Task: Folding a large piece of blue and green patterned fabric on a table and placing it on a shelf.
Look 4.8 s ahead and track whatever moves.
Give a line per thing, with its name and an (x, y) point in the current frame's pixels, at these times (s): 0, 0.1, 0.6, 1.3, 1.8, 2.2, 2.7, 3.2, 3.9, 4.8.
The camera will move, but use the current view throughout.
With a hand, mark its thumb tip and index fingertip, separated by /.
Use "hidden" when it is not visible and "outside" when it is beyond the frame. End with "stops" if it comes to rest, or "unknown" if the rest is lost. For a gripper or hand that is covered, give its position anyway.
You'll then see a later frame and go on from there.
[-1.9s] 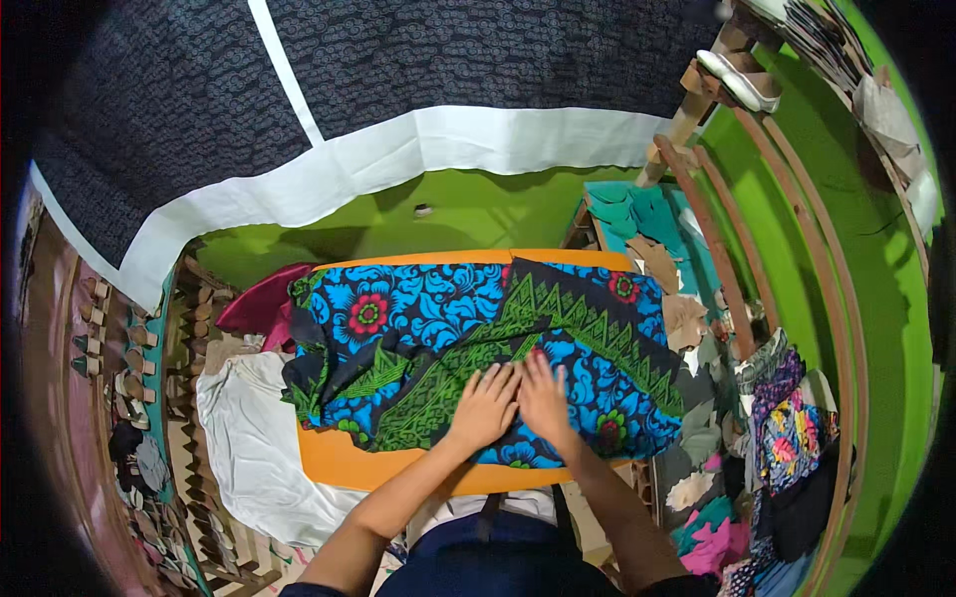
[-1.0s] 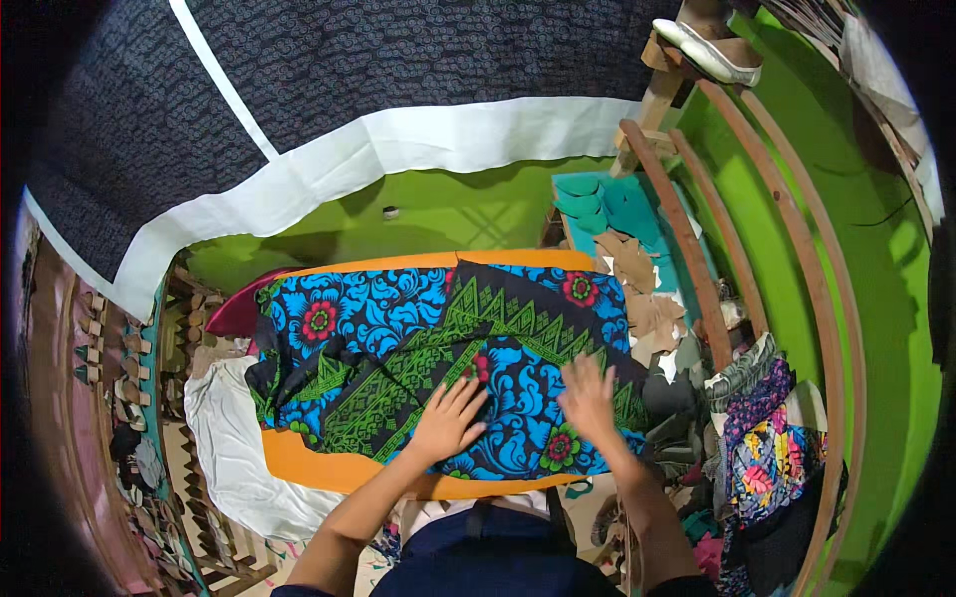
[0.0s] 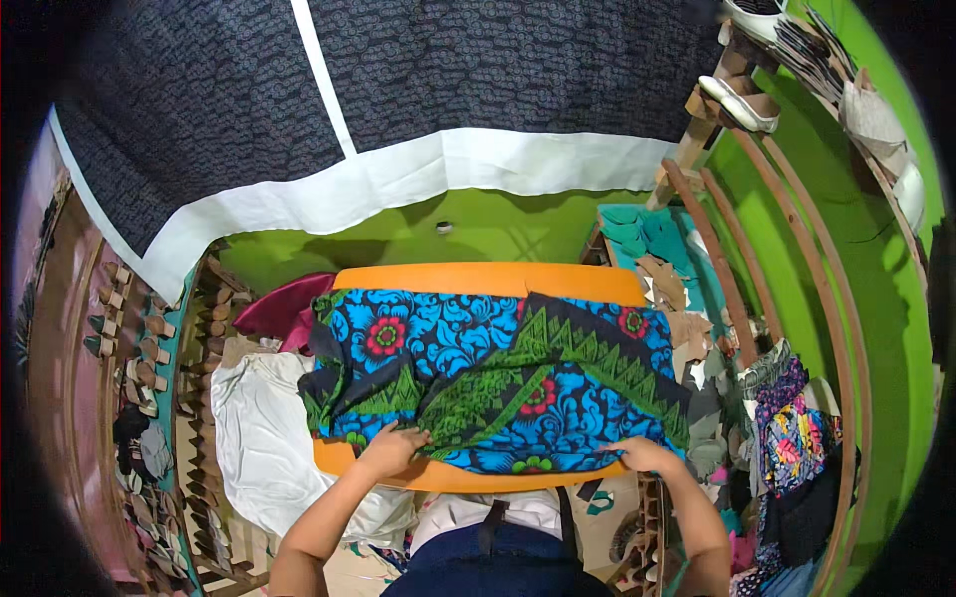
blue and green floral patterned fabric: (496, 379) (492, 390) (493, 356) (499, 346) (509, 348) (513, 347) (509, 350) (499, 351) (470, 347) (414, 348)
left hand: (413, 450)/(430, 434) (414, 462)/(425, 449) (420, 344)/(416, 342) (466, 327)/(459, 300) (523, 366)/(522, 338) (507, 362)/(506, 337) (509, 361)/(508, 335) (473, 375)/(473, 349) (338, 347)/(335, 321) (331, 383)/(329, 367)
right hand: (628, 461)/(607, 454) (633, 462)/(618, 456) (630, 342)/(614, 331) (623, 327)/(622, 306) (645, 350)/(647, 329) (527, 380)/(528, 353) (632, 328)/(643, 310) (510, 361)/(512, 336) (469, 362)/(474, 338) (333, 384)/(320, 355)

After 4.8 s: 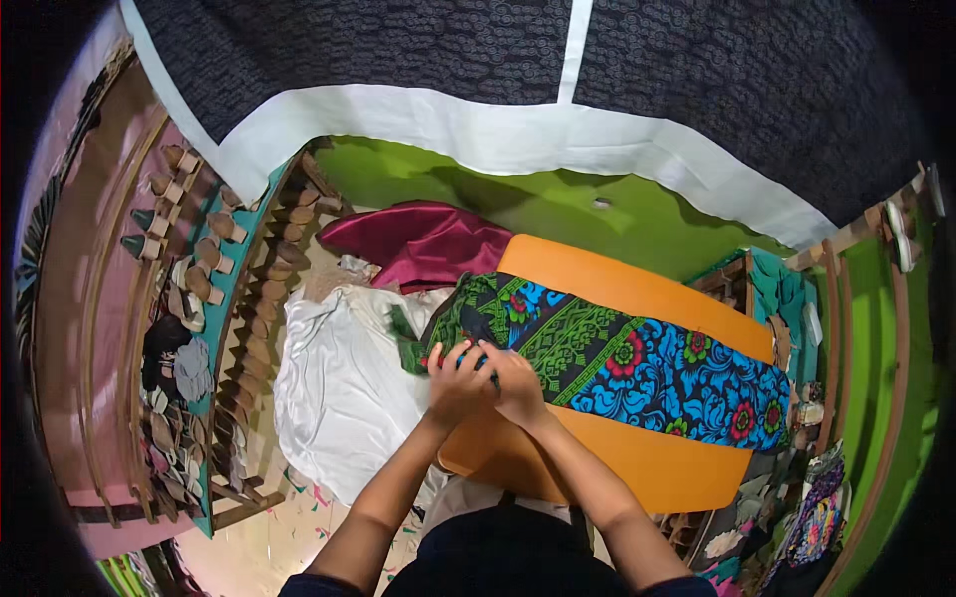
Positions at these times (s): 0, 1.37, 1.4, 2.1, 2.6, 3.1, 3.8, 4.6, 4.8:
blue and green floral patterned fabric: (605, 366) (642, 369) (641, 369) (671, 394) (693, 401) (709, 405) (707, 404) stops
left hand: (484, 373)/(490, 357) (507, 338)/(462, 308) (508, 338)/(463, 306) (554, 408)/(549, 353) (614, 358)/(614, 321) (671, 376)/(661, 353) (633, 367)/(634, 341) (603, 398)/(644, 386) (605, 400)/(628, 386)
right hand: (489, 378)/(486, 344) (600, 368)/(628, 348) (590, 371)/(612, 347) (525, 421)/(564, 391) (641, 447)/(643, 406) (694, 440)/(704, 425) (706, 390)/(722, 374) (597, 433)/(637, 407) (610, 431)/(638, 406)

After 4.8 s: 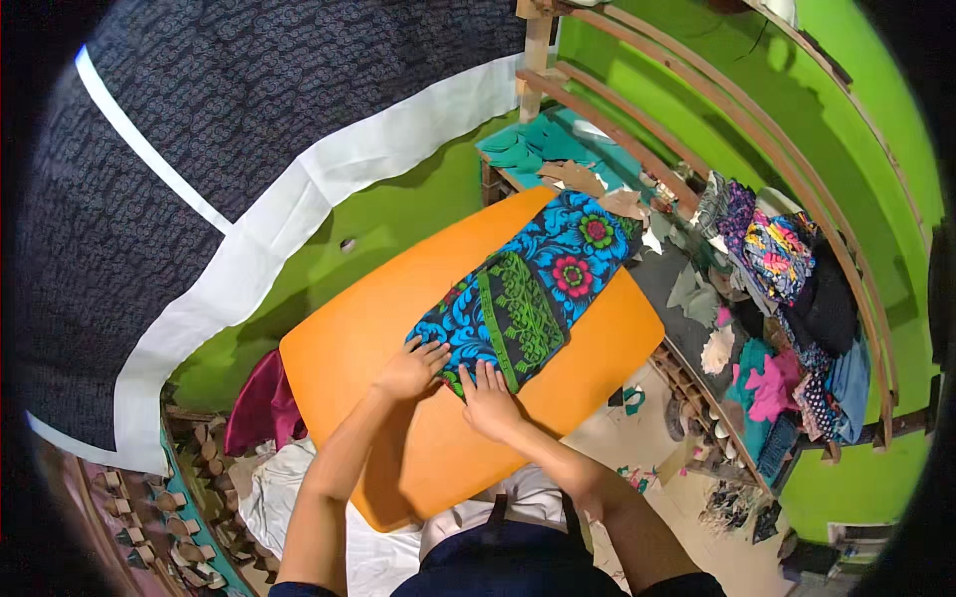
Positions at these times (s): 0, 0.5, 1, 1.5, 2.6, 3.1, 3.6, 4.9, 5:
blue and green floral patterned fabric: (523, 296) (500, 334) (515, 330) (520, 320) (519, 320) (520, 315) (517, 317) (581, 373) (601, 372)
left hand: (442, 384)/(448, 356) (431, 401)/(436, 352) (464, 329)/(469, 343) (476, 319)/(469, 331) (523, 324)/(515, 293) (532, 365)/(474, 315) (489, 316)/(462, 311) (558, 343)/(559, 344) (577, 337)/(575, 340)
right hand: (472, 400)/(470, 362) (520, 401)/(499, 375) (561, 371)/(574, 321) (569, 308)/(572, 299) (557, 302)/(551, 282) (548, 270)/(547, 254) (560, 282)/(582, 264) (630, 384)/(619, 374) (647, 386)/(640, 374)

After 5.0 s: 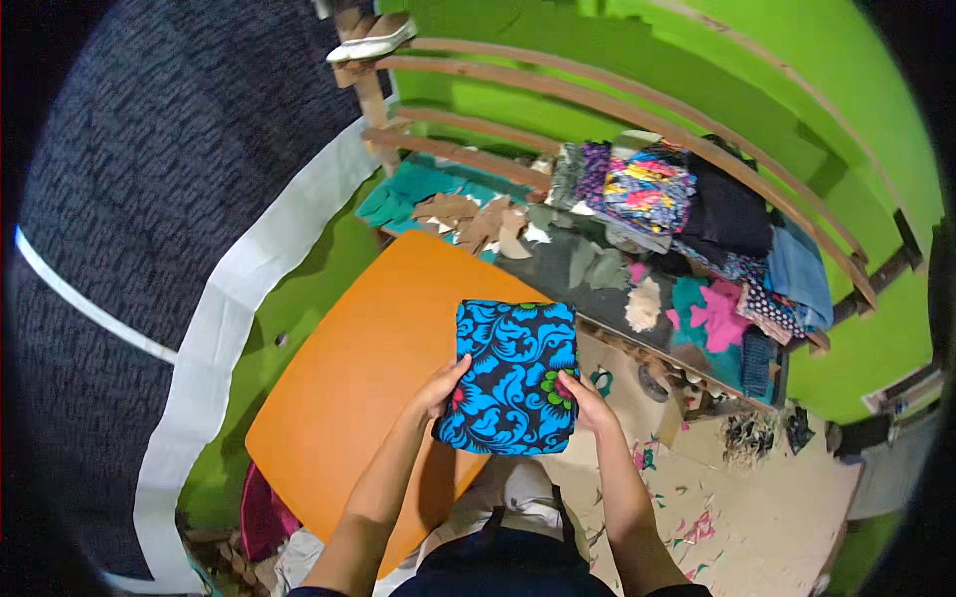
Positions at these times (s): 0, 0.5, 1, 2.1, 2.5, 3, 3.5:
blue and green floral patterned fabric: (511, 376) (597, 225) (625, 200) (643, 177) (646, 165) (635, 184) (643, 173)
left hand: (470, 355)/(479, 357) (559, 181)/(566, 196) (588, 152)/(594, 169) (611, 144)/(609, 143) (642, 176)/(643, 158) (640, 189)/(644, 173) (620, 206)/(620, 187)
right hand: (560, 371)/(553, 362) (661, 210)/(640, 215) (679, 182)/(665, 183) (685, 180)/(689, 170) (655, 183)/(666, 163) (648, 193)/(656, 175) (634, 205)/(638, 188)

